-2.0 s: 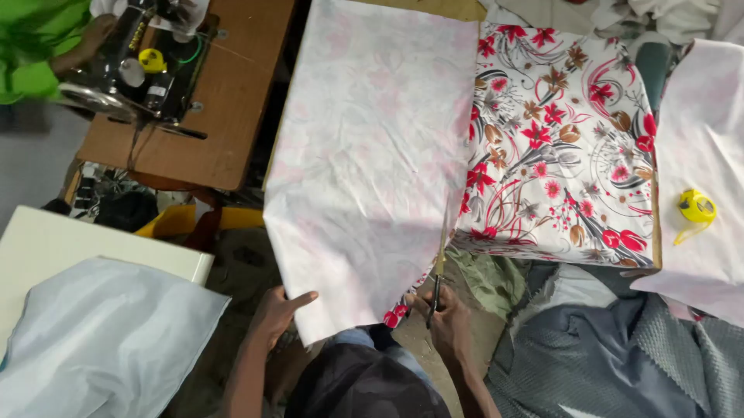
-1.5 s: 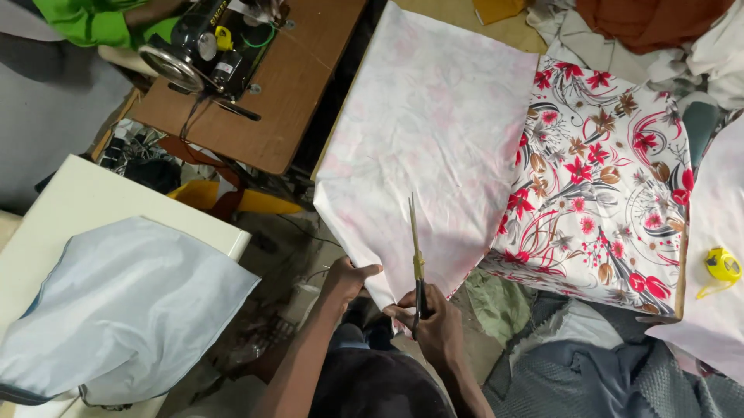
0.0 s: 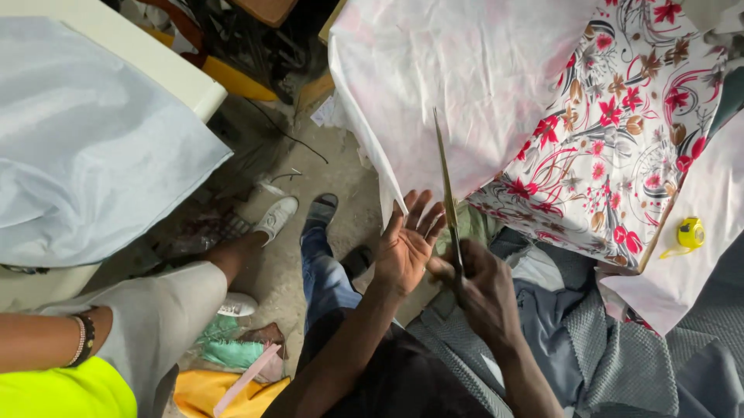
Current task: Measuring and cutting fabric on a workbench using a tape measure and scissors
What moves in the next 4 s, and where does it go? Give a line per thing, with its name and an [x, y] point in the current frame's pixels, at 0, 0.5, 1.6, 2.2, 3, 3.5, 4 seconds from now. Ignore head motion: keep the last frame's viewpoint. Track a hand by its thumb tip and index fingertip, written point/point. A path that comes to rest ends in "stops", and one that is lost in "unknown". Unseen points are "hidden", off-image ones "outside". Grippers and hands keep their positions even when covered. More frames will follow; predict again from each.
large brass-bladed scissors: [452, 226] [448, 304] [424, 264] [400, 233] [377, 183] [372, 156] [370, 124]
folded floral fabric, pale reverse side out: [453, 75] [452, 97] [446, 86] [442, 84] [447, 67] [457, 57] [475, 45]
left hand: [397, 206]/[414, 191] [402, 210]/[419, 193] [392, 216]/[407, 221] [394, 217]/[403, 225] [395, 223]/[399, 231] [394, 233]/[401, 240] [389, 241]/[395, 247]
right hand: [420, 264]/[437, 264] [457, 338]/[457, 365] [418, 288]/[436, 313] [396, 255]/[417, 286] [374, 202]/[385, 235] [371, 173]/[377, 208] [366, 141]/[371, 176]

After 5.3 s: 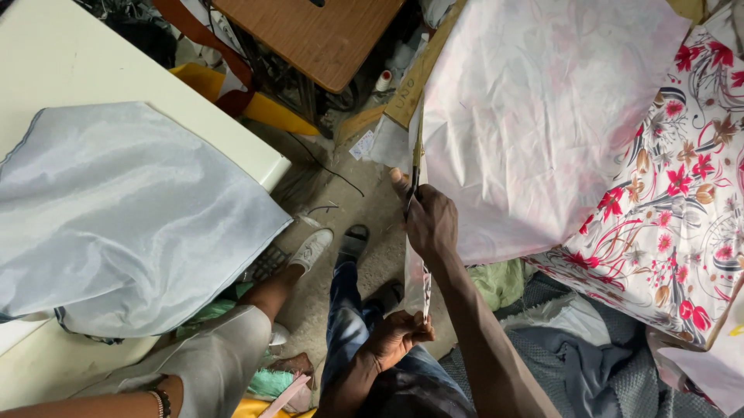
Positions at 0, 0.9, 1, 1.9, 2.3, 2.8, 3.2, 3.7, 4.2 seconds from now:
large brass-bladed scissors: [416, 163] [430, 120] [434, 115] [449, 94] [455, 83] [469, 70] [473, 62] [469, 53] [466, 39]
folded floral fabric, pale reverse side out: [535, 116] [544, 102] [545, 101] [553, 106] [554, 106] [559, 107] [586, 60] [582, 43] [574, 40]
left hand: [424, 320]/[425, 327] [410, 307]/[411, 313] [410, 305]/[410, 311] [396, 297]/[393, 302] [385, 299]/[381, 307] [381, 289]/[372, 299] [384, 183]/[366, 193] [453, 70]/[441, 66] [446, 91]/[431, 86]
right hand: [395, 177]/[412, 217] [417, 129]/[410, 172] [418, 124]/[424, 169] [435, 104]/[428, 141] [446, 93]/[434, 131] [458, 77]/[445, 113] [462, 69]/[446, 104] [455, 60]/[440, 98] [453, 44]/[434, 83]

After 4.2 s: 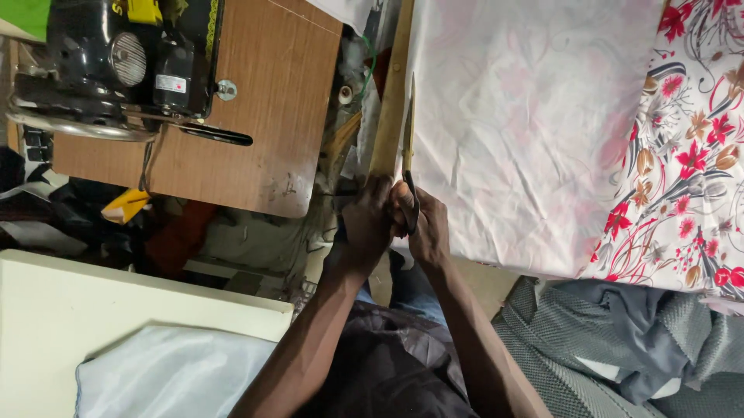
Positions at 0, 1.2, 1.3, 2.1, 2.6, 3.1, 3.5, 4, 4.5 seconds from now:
large brass-bladed scissors: [407, 160] [441, 70] [444, 55] outside [560, 58] [691, 248] outside outside [674, 286]
folded floral fabric, pale reverse side out: [523, 128] [537, 113] [540, 107] [553, 83] [539, 108] [543, 148] [653, 170] stops
red and white floral fabric piece: [686, 163] [686, 163] [686, 163] [686, 163] [686, 163] [686, 163] [686, 163] [686, 176] [714, 227]
left hand: [407, 189]/[390, 192] [404, 188]/[399, 184] [403, 188]/[396, 187] [402, 187]/[395, 194] [397, 190]/[387, 200] [370, 185]/[359, 174] [545, 230]/[544, 225] [617, 238]/[607, 233] outside
right hand: [395, 181]/[392, 211] [436, 87]/[423, 123] [443, 68]/[426, 106] outside [540, 96]/[526, 98] [657, 266]/[654, 282] [729, 279]/outside [742, 289]/outside [650, 338]/[678, 326]

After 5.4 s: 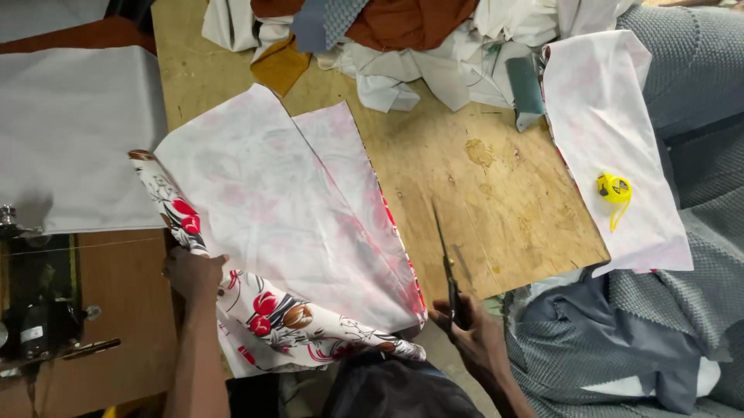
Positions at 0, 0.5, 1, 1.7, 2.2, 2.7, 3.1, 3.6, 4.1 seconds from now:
large brass-bladed scissors: [448, 267] [489, 284] [496, 284] [573, 319] [672, 202] [612, 180] [606, 166] [579, 221] [498, 252]
yellow tape measure: [614, 188] [614, 188] [614, 188] [614, 188] [614, 188] [602, 187] [604, 185] [568, 242] [492, 272]
folded floral fabric, pale reverse side out: [314, 238] [276, 230] [170, 19] [296, 77] stops
red and white floral fabric piece: [279, 238] [260, 223] [185, 1] [288, 61] stops
folded pale pink-white fabric: [610, 151] [610, 151] [610, 151] [610, 151] [610, 151] [591, 150] [590, 134] [537, 182] [451, 202]
left hand: [230, 255]/[179, 254] [187, 157]/[157, 168] outside [318, 149]/[274, 137] [520, 176]/[509, 172] [545, 136]/[514, 141] [551, 163]/[529, 175] [458, 199]/[433, 212] [352, 261]/[341, 263]
right hand: [432, 314]/[438, 305] [463, 318]/[466, 319] [465, 312]/[466, 315] [542, 337]/[541, 349] [632, 227]/[664, 225] [609, 203]/[626, 196] [601, 200]/[621, 180] [551, 249]/[580, 242] [490, 285]/[508, 268]

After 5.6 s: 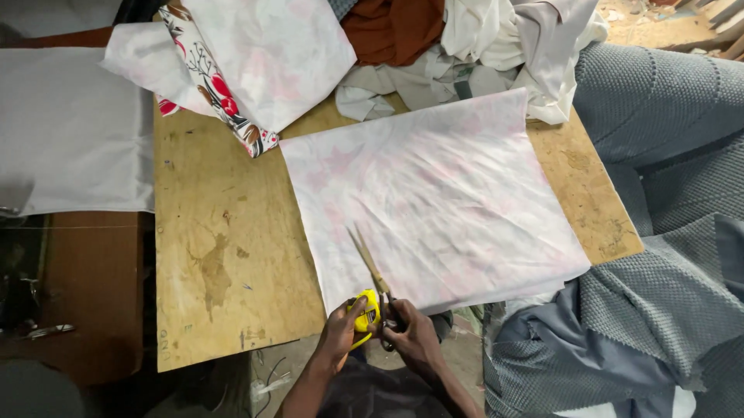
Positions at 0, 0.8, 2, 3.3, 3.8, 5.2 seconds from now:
large brass-bladed scissors: [380, 284] [394, 283] [498, 248] [513, 243] [528, 249] [510, 412]
yellow tape measure: [366, 310] [370, 330] [306, 338] [307, 332] [314, 333] [319, 361]
left hand: [364, 298]/[373, 302] [390, 338]/[370, 324] [318, 336]/[316, 334] [319, 331]/[320, 329] [323, 330]/[323, 328] [332, 358]/[332, 356]
right hand: [379, 326]/[386, 313] [382, 327]/[395, 321] [494, 280]/[505, 276] [513, 271]/[521, 268] [522, 280]/[535, 277] outside

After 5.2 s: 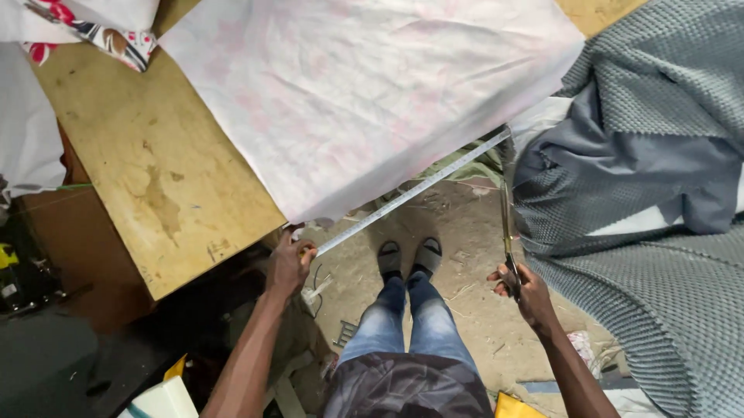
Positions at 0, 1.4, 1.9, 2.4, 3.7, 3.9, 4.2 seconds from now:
large brass-bladed scissors: [508, 246] [413, 204] [424, 208] [445, 238] [415, 265] [407, 275] [394, 282]
yellow tape measure: [303, 255] [328, 265] [322, 291] [312, 303] [321, 313] stops
folded pale pink-white fabric: [366, 81] [366, 81] [354, 95] [370, 130] [342, 110] [331, 111] [334, 117]
left hand: [315, 249]/[315, 248] [334, 254]/[335, 251] [334, 274]/[333, 275] [323, 290]/[324, 288] [340, 291]/[342, 286] stops
right hand: [498, 266]/[496, 273] [398, 209]/[407, 201] [394, 220]/[396, 210] [408, 241]/[417, 238] [391, 269]/[403, 270] [376, 278]/[389, 274] [365, 285]/[377, 284]

